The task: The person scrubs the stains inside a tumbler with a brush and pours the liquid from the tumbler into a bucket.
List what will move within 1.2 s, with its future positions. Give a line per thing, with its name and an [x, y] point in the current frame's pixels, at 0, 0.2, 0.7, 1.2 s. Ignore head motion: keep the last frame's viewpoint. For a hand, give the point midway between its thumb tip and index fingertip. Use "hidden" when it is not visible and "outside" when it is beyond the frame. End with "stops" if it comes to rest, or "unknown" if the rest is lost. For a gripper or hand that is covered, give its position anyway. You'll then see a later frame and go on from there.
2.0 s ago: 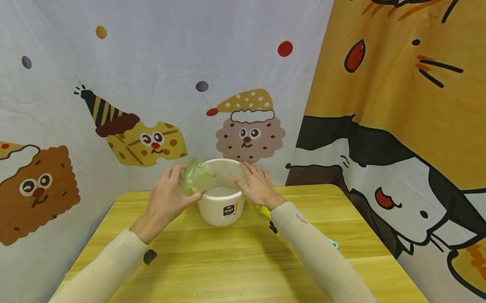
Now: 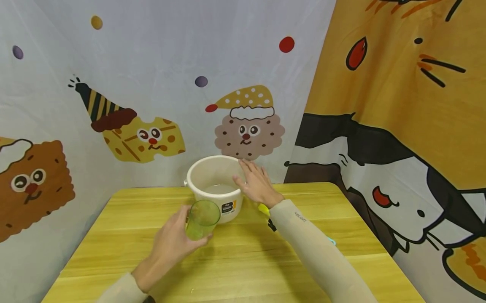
green translucent tumbler: [202, 219] [204, 225] [207, 231] [208, 233]
left hand: [202, 223] [205, 228] [210, 236] [212, 236]

